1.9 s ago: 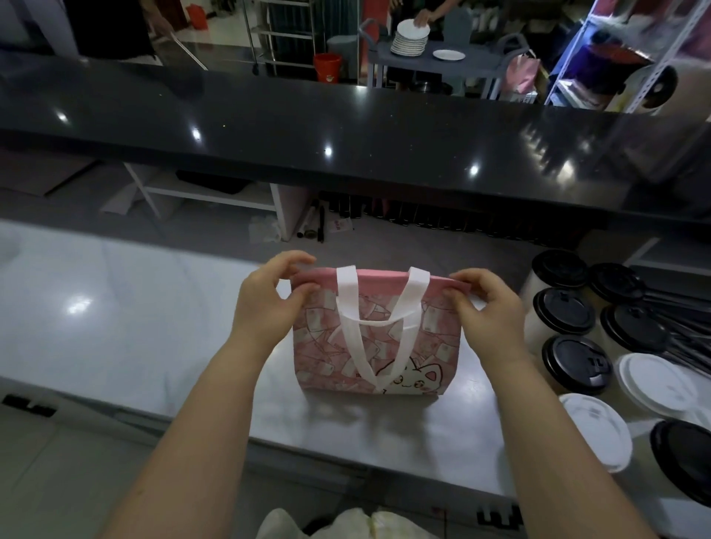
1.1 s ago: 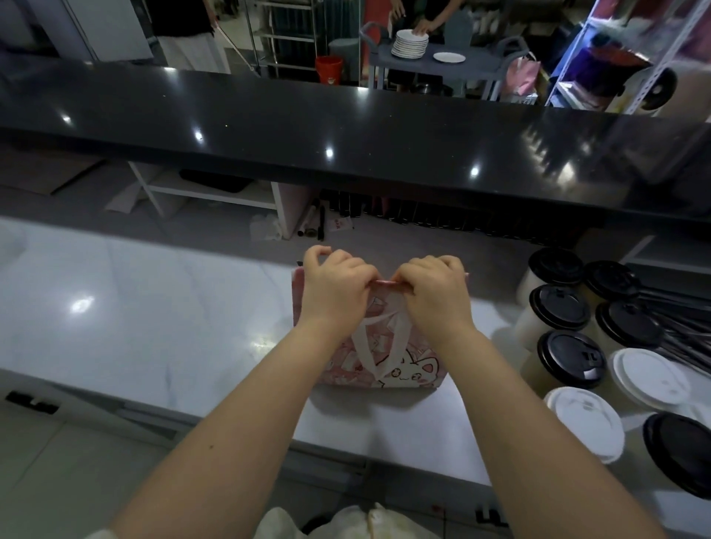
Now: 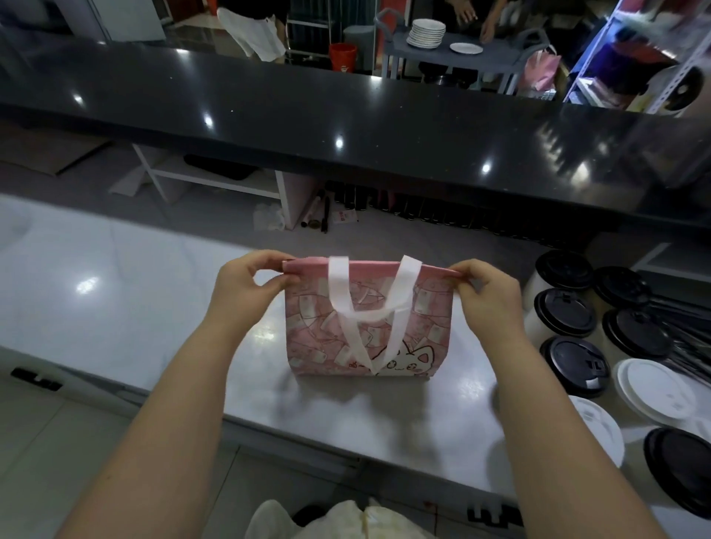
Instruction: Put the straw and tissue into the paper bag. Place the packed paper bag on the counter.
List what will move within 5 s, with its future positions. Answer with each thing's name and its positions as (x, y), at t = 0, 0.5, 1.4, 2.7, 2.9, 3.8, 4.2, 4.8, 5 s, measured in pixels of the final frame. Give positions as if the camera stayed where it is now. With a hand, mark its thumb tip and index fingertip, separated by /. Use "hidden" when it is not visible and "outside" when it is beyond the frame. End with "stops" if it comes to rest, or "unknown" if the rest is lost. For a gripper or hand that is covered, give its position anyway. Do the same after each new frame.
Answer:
pink cat-print bag: (369, 317) (364, 314) (56, 329) outside outside outside outside outside outside
left hand: (294, 278)/(296, 264) (297, 356)/(288, 335) outside outside outside outside outside outside outside
right hand: (459, 283)/(443, 274) (412, 349)/(436, 308) (172, 323)/(163, 306) outside outside outside outside outside outside

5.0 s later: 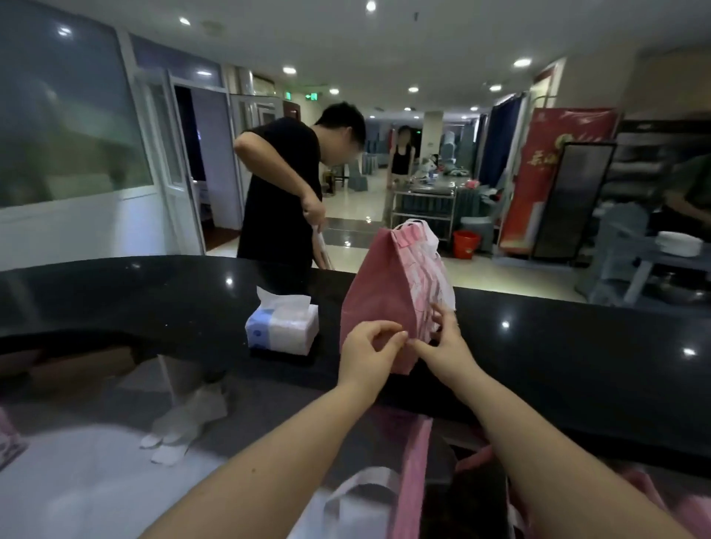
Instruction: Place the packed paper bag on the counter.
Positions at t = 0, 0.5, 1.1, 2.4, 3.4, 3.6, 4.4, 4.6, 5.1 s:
pink cat-print bag: (396, 295) (405, 303) (392, 302) (347, 290) stops
left hand: (404, 336)/(403, 330) (386, 310)/(378, 294) (345, 335)/(339, 333) (363, 291)/(369, 257) unknown
right hand: (405, 338)/(430, 303) (402, 305)/(421, 293) (387, 344)/(404, 329) (398, 314)/(398, 287) unknown

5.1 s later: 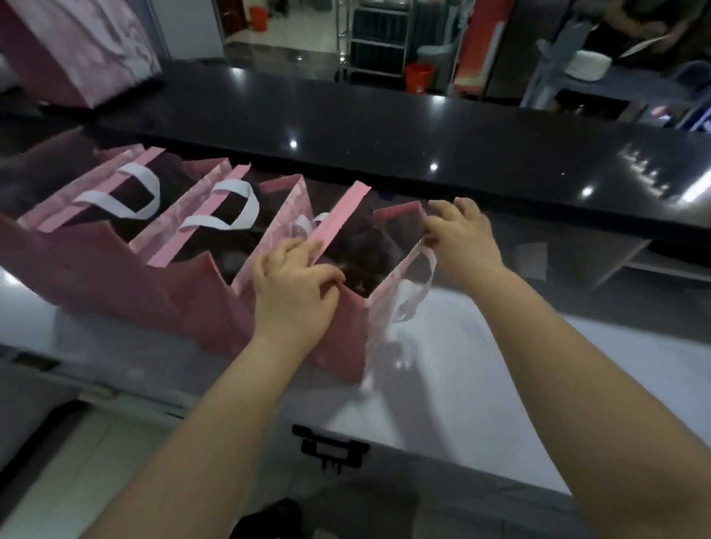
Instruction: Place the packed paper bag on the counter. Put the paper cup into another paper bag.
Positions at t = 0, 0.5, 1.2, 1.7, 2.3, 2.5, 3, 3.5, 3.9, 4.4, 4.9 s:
pink cat-print bag: (361, 283) (429, 329) (443, 332) (597, 416) outside hidden outside outside outside outside outside
left hand: (329, 293)/(339, 285) (335, 297)/(355, 296) (359, 330)/(363, 321) (494, 353)/(499, 349) outside outside outside outside outside outside outside
right hand: (428, 251)/(423, 224) (481, 326)/(495, 277) (518, 369)/(517, 362) outside unknown

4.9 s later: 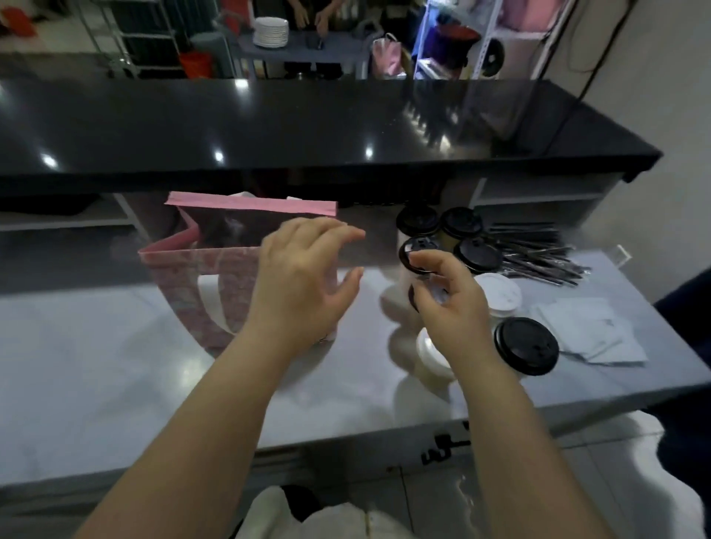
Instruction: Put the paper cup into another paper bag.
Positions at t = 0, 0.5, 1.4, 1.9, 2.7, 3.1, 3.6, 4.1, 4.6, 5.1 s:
pink cat-print bag: (228, 278) (228, 278) (228, 278) (232, 280) (231, 268) (235, 268) (235, 270) (236, 274) (232, 260) (232, 260)
paper cup with white lid: (433, 356) (438, 348) (351, 177) (195, 194) (213, 257) (195, 267) (195, 276) (187, 260) (177, 239) (164, 210)
left hand: (356, 268)/(355, 232) (404, 338)/(421, 312) (213, 225)/(220, 191) (201, 250)/(208, 209) (209, 315)/(210, 201) (211, 307)/(199, 199) (202, 312)/(187, 200) (206, 290)/(185, 197) (198, 198)/(200, 181) (340, 203)/(345, 189)
right hand: (417, 283)/(410, 256) (423, 368)/(439, 326) (338, 213)/(357, 139) (197, 219)/(203, 157) (218, 272)/(222, 232) (204, 295)/(203, 235) (217, 307)/(208, 250) (215, 310)/(210, 256) (228, 230)/(223, 205) (358, 219)/(357, 195)

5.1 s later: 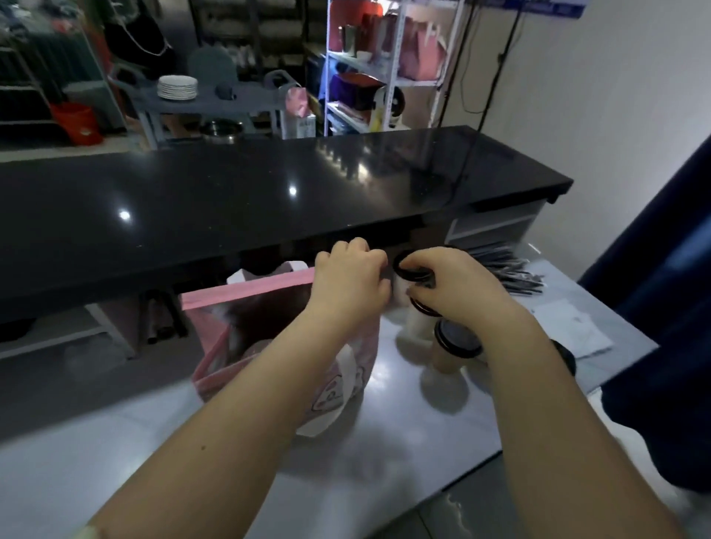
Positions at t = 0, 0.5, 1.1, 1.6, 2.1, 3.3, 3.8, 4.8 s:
pink cat-print bag: (272, 345) (272, 345) (272, 345) (305, 353) (291, 360) (314, 354) (310, 358) (262, 367)
brown paper cup with black lid: (454, 345) (458, 334) (469, 307) (418, 244) (311, 307) (311, 337) (312, 346) hidden
left hand: (386, 275)/(381, 258) (436, 327)/(431, 309) (430, 291)/(420, 266) (304, 296)/(302, 283) (307, 352)/(270, 260) (325, 359)/(278, 269) (318, 344)/(265, 271) (435, 261)/(429, 247)
right hand: (410, 287)/(398, 263) (453, 351)/(454, 308) (465, 338)/(447, 283) (411, 260)/(398, 201) (308, 334)/(279, 279) (316, 356)/(299, 308) (309, 381)/(292, 316) (468, 288)/(460, 268)

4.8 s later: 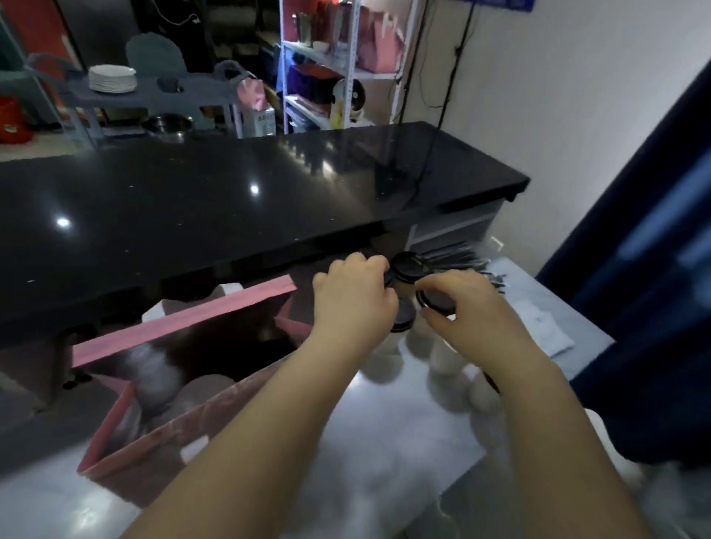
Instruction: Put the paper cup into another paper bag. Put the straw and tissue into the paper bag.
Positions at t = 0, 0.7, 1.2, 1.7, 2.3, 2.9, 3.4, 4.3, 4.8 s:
pink cat-print bag: (183, 389) (183, 389) (183, 389) (183, 389) (183, 389) (183, 389) (243, 378) (254, 380) (166, 402)
wrapped black straws: hidden hidden hidden (451, 283) (462, 252) (386, 247) (149, 278) (171, 358) (180, 394)
left hand: (387, 282)/(381, 265) (463, 287)/(459, 272) (471, 271)/(466, 257) (463, 269)/(458, 255) (450, 247)/(445, 230) (366, 256)/(360, 222) (142, 386)/(128, 352) (189, 355)/(159, 312) (385, 281)/(381, 255)
right hand: (424, 310)/(415, 288) (496, 297)/(489, 284) (475, 279)/(465, 263) (462, 275)/(457, 274) (480, 249)/(478, 250) (416, 250)/(419, 249) (199, 311)/(194, 320) (234, 359)/(206, 332) (417, 287)/(405, 268)

